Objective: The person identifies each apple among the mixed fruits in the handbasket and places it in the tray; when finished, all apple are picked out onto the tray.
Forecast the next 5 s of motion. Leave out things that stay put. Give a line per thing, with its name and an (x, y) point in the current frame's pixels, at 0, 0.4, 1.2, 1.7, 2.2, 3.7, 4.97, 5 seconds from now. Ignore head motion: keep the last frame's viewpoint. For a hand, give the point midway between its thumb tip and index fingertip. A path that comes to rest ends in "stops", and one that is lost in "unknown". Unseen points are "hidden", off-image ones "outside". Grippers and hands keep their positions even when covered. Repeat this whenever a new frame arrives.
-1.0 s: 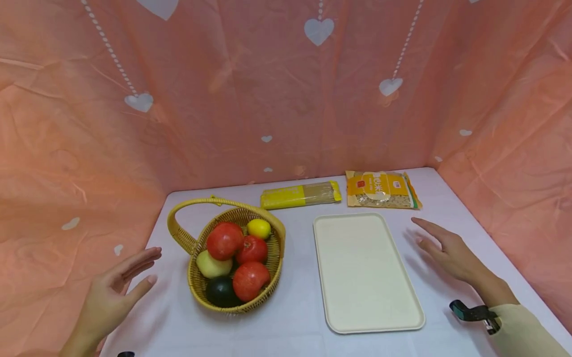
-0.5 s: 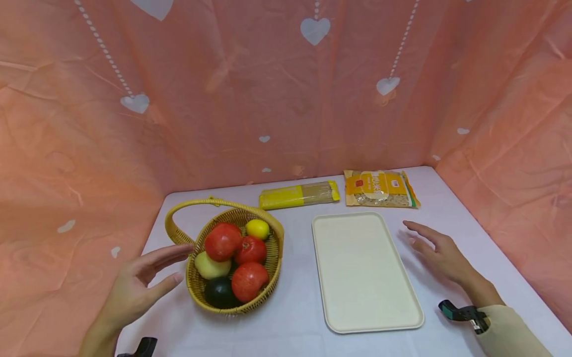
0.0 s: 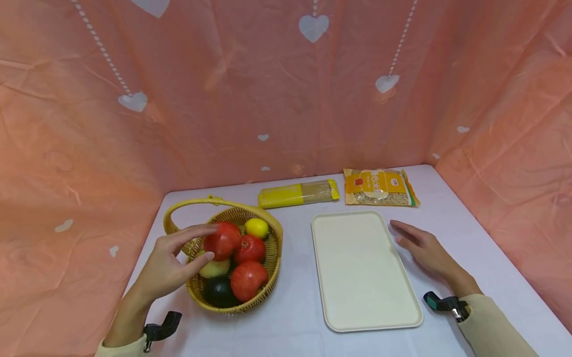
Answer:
red apple: (223, 241) (222, 241) (222, 242) (227, 256) (256, 263) (355, 245) (373, 239) (373, 239)
left hand: (212, 244) (224, 241) (225, 244) (226, 255) (254, 261) (356, 242) (374, 237) (374, 237)

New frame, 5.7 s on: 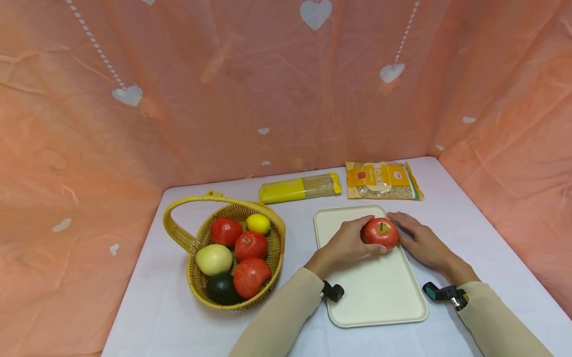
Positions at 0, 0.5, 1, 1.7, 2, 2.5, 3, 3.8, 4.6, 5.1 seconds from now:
red apple: (252, 278) (252, 278) (252, 278) (252, 278) (252, 278) (255, 281) (252, 273) (275, 261) (341, 253) (345, 240)
left hand: (377, 232) (373, 240) (338, 291) (251, 277) (254, 280) (255, 282) (252, 271) (272, 259) (340, 250) (346, 237)

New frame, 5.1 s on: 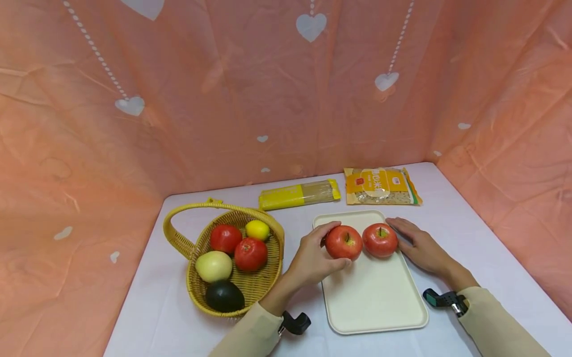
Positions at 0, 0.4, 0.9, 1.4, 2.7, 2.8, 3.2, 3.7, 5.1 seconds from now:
left hand: (344, 242) (347, 243) (343, 241) (344, 247) (244, 243) (245, 246) (245, 248) (254, 252) (248, 255)

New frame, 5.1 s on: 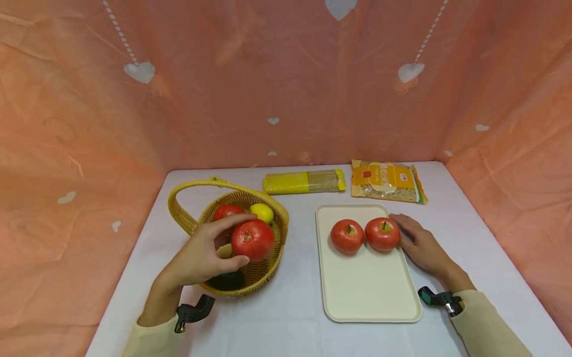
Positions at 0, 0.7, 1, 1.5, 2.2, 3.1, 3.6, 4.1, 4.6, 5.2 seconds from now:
red apple: (253, 241) (330, 258) (362, 270) (390, 278) (396, 273) stops
left hand: (251, 240) (330, 258) (363, 268) (391, 274) (395, 270) (381, 289) (300, 273) (236, 220) (230, 220) (241, 216)

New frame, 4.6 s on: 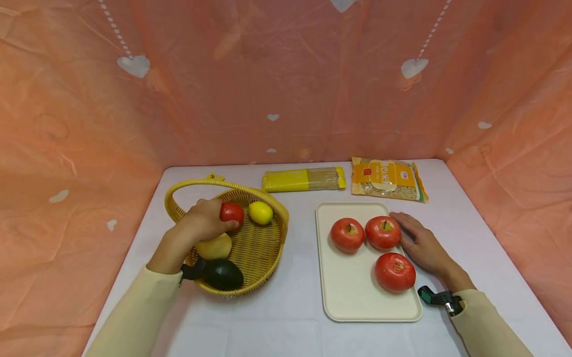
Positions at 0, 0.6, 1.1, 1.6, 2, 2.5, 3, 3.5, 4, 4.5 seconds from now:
red apple: (229, 216) (236, 217) (237, 217) (239, 239) (262, 257) (308, 272) (333, 275) (342, 275) (352, 273) (357, 274)
left hand: (229, 218) (240, 215) (240, 216) (240, 237) (262, 258) (308, 272) (334, 275) (342, 273) (352, 273) (356, 273)

